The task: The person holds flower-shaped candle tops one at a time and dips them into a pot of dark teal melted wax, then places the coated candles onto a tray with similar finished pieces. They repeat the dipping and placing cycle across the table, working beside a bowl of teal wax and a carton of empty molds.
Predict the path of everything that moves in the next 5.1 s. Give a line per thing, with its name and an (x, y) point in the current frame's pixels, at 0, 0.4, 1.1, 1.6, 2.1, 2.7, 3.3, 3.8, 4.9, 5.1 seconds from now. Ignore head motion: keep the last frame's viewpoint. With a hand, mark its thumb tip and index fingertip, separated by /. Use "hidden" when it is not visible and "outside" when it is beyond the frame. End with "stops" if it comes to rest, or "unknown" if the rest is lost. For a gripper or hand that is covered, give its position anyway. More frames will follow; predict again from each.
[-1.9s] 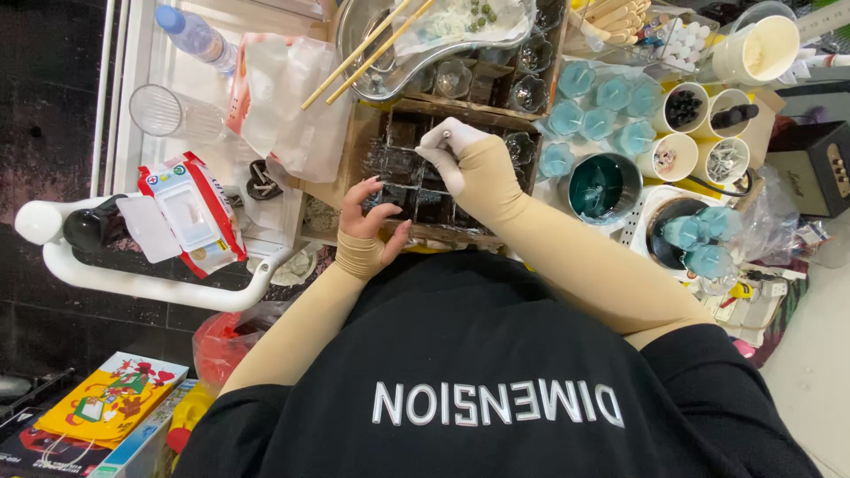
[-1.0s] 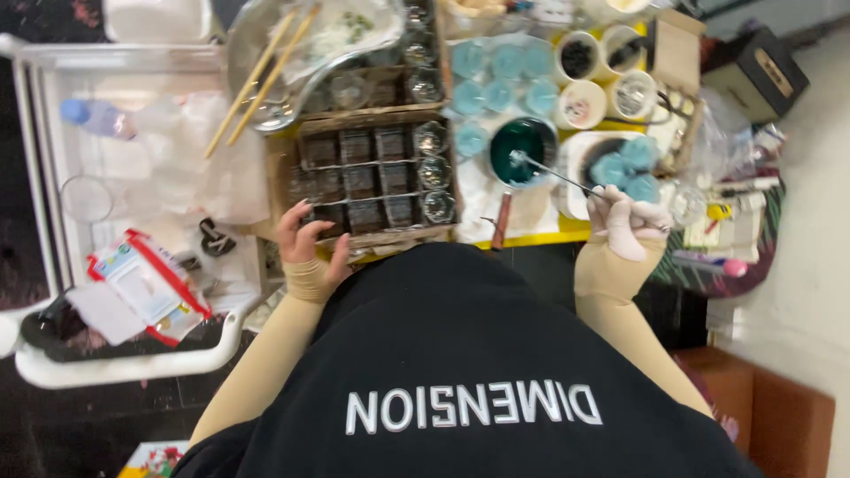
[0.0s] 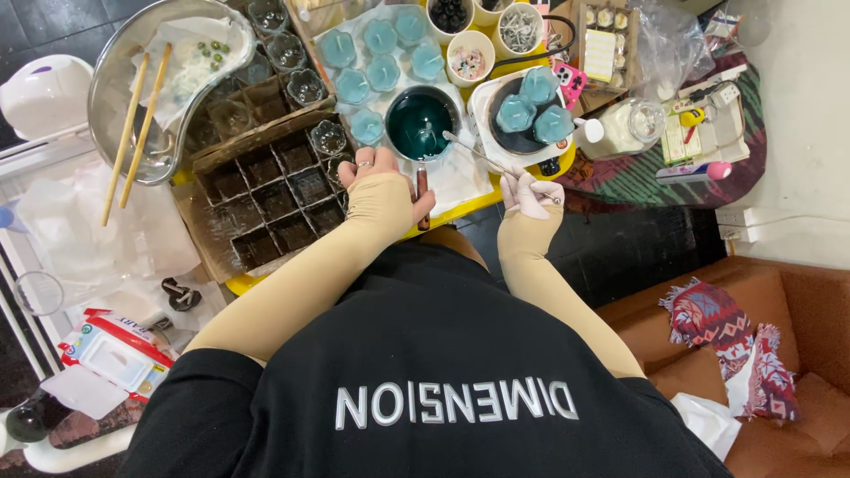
long thin metal spoon: (497, 166) (509, 174) (461, 185) (485, 160) (481, 120) (461, 121) (455, 163) (462, 165) (494, 152) (478, 156)
left hand: (430, 198)/(405, 201) (426, 194)/(407, 200) (422, 193)/(405, 200) (417, 193)/(402, 201) (417, 190)/(403, 200) stops
right hand: (529, 177)/(537, 185) (538, 185)/(549, 195) (481, 203)/(480, 208) (507, 172)/(511, 179) (490, 124)/(492, 116) (472, 122)/(482, 114) (480, 203)/(458, 194) (478, 186)/(462, 174) (510, 166)/(508, 160) (493, 173)/(488, 161)

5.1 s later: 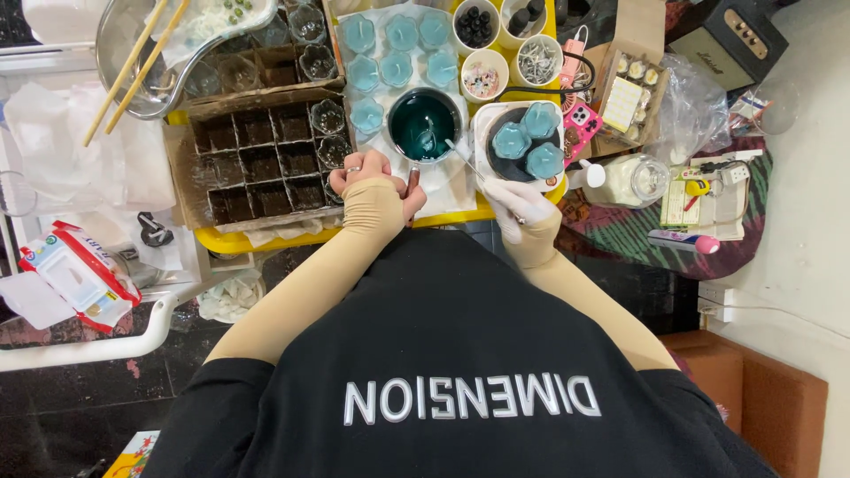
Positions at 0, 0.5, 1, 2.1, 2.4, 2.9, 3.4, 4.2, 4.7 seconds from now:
long thin metal spoon: (481, 177) (581, 180) (571, 148) (532, 158) (498, 171) (483, 195) (452, 235) (488, 206) (481, 202)
flower-shaped glass candle cup: (510, 141) (510, 141) (521, 141) (485, 174) (449, 187) (427, 190) stops
left hand: (416, 191)/(402, 201) (424, 193)/(403, 191) (496, 173)/(497, 119) (472, 196)/(463, 158) (448, 204)/(432, 167) (430, 209)/(412, 176) (433, 216)/(416, 179) (430, 208)/(412, 182) (428, 210)/(410, 183)
right hand: (492, 196)/(489, 184) (602, 190)/(612, 179) (579, 149)/(592, 140) (546, 162)/(538, 160) (505, 175)/(498, 172) (487, 206)/(490, 201) (476, 265)/(448, 262) (508, 210)/(503, 214) (497, 211)/(497, 211)

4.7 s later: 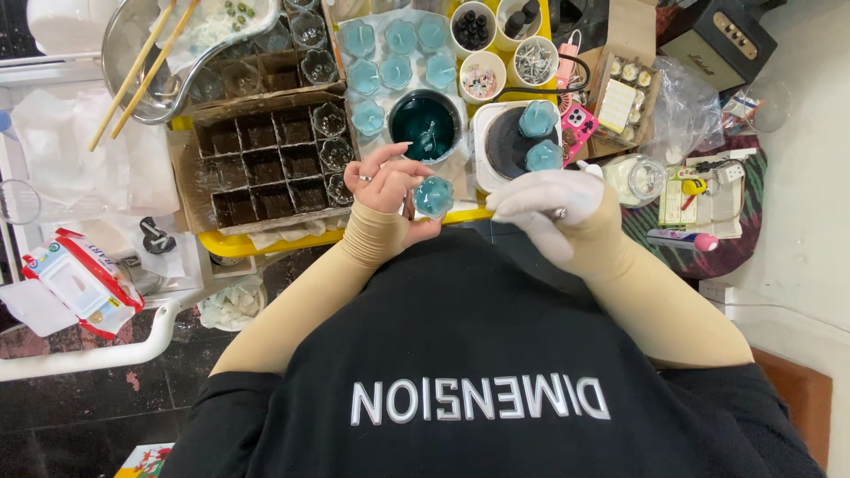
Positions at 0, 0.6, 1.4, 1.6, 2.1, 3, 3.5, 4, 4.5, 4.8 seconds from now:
long thin metal spoon: (491, 203) (509, 197) (480, 162) (497, 173) (504, 171) (501, 166) (501, 178) (502, 147) stops
flower-shaped glass candle cup: (433, 195) (435, 196) (436, 214) (437, 212) (435, 201) (431, 192) (432, 188) (423, 158) hidden hidden
left hand: (435, 213)/(419, 186) (437, 219)/(424, 184) (434, 236)/(430, 202) (436, 233)/(431, 200) (430, 223)/(424, 185) (427, 213)/(422, 178) (431, 207)/(420, 173) (426, 185)/(420, 143) (395, 141)/(416, 108) (412, 112)/(421, 98)
right hand: (507, 212)/(508, 211) (525, 196)/(526, 207) (483, 155)/(492, 148) (502, 171)/(513, 168) (513, 170)/(525, 174) (512, 167)/(517, 170) (515, 176)/(519, 178) (517, 147)/(523, 146) (510, 143)/(520, 143) (520, 143)/(528, 143)

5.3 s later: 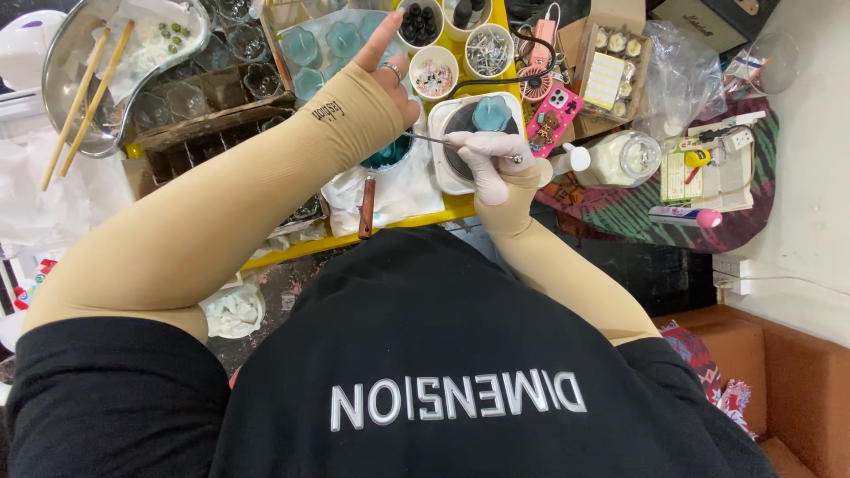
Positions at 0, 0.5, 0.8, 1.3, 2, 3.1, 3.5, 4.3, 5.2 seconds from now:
long thin metal spoon: (457, 145) (449, 146) (449, 147) (446, 134) (428, 180) (461, 144) (459, 146) (459, 159) (431, 204)
flower-shaped glass candle cup: hidden hidden hidden hidden (383, 118) (415, 210) (411, 211) (399, 213) (457, 150)
left hand: (384, 113)/(376, 116) (361, 116)/(374, 115) (354, 127)/(374, 119) (352, 131)/(372, 122) (374, 143)/(375, 94) (412, 233)/(404, 200) (405, 191)/(403, 185) (393, 236)/(378, 197) (423, 172)/(451, 140)
right hand: (466, 151)/(475, 149) (458, 152)/(467, 149) (456, 152)/(465, 150) (453, 136)/(461, 134) (438, 199)/(435, 194) (469, 153)/(471, 144) (468, 154)/(471, 144) (472, 168)/(472, 160) (441, 227)/(432, 219)

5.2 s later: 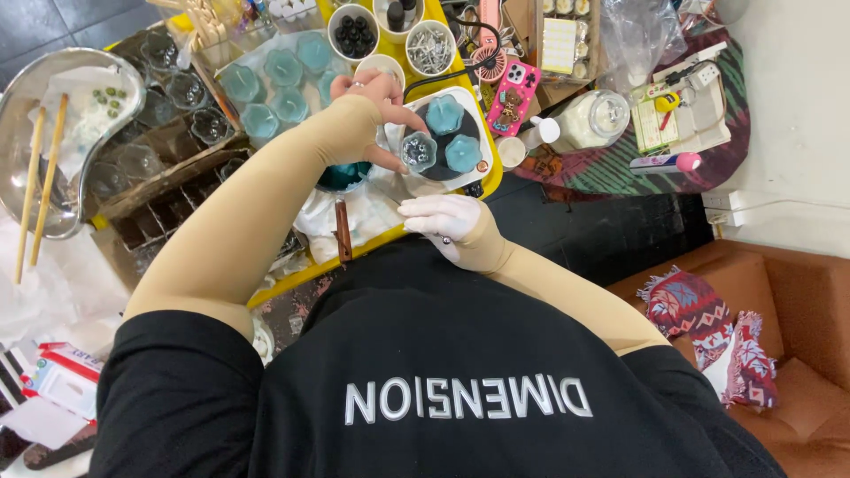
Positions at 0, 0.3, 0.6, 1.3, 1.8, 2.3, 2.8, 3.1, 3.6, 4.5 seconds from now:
long thin metal spoon: (406, 210) (406, 205) (406, 204) (405, 200) (409, 196) (408, 198) (406, 189) (395, 174) (371, 170) (346, 234)
flower-shaped glass candle cup: (444, 114) (444, 114) (444, 114) (444, 114) (447, 116) (442, 103) (347, 133) (281, 193) (296, 196) (304, 202)
left hand: (396, 178)/(416, 141) (400, 180)/(417, 142) (405, 183)/(404, 143) (412, 123)/(460, 94) (409, 119)/(456, 126) (408, 125)/(444, 94) (365, 162)/(347, 109) (330, 203)/(289, 166) (344, 193)/(303, 170) (355, 205)/(318, 170)
right hand: (422, 230)/(410, 225) (427, 226)/(410, 221) (425, 225)/(409, 219) (425, 224)/(411, 217) (430, 218)/(416, 214) (435, 222)/(417, 215) (429, 202)/(421, 202) (413, 177)/(410, 176) (387, 166)/(390, 156) (371, 247)/(334, 263)

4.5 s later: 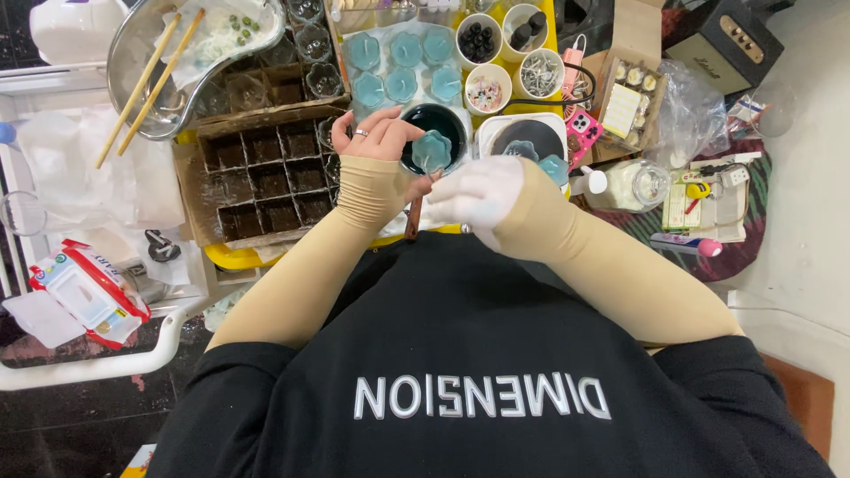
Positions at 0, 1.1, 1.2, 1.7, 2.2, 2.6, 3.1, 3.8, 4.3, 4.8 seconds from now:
long thin metal spoon: (449, 194) (456, 185) (458, 178) (471, 143) (465, 136) (470, 134) (496, 126) (498, 122) (503, 114) (498, 127)
left hand: (433, 180)/(416, 137) (437, 190)/(424, 146) (441, 190)/(424, 147) (423, 173)/(403, 128) (386, 157)/(381, 125) (384, 141)/(385, 98) (394, 141)/(405, 108) (388, 145)/(398, 118) (391, 120)/(416, 94) (394, 115)/(408, 99)
right hand: (463, 214)/(433, 216) (477, 201)/(451, 206) (483, 192)/(452, 196) (477, 142)/(467, 140) (466, 138)/(473, 135) (477, 135)/(486, 131) (513, 116)/(513, 116) (523, 115)/(530, 115) (531, 106)/(531, 108) (512, 125)/(522, 124)

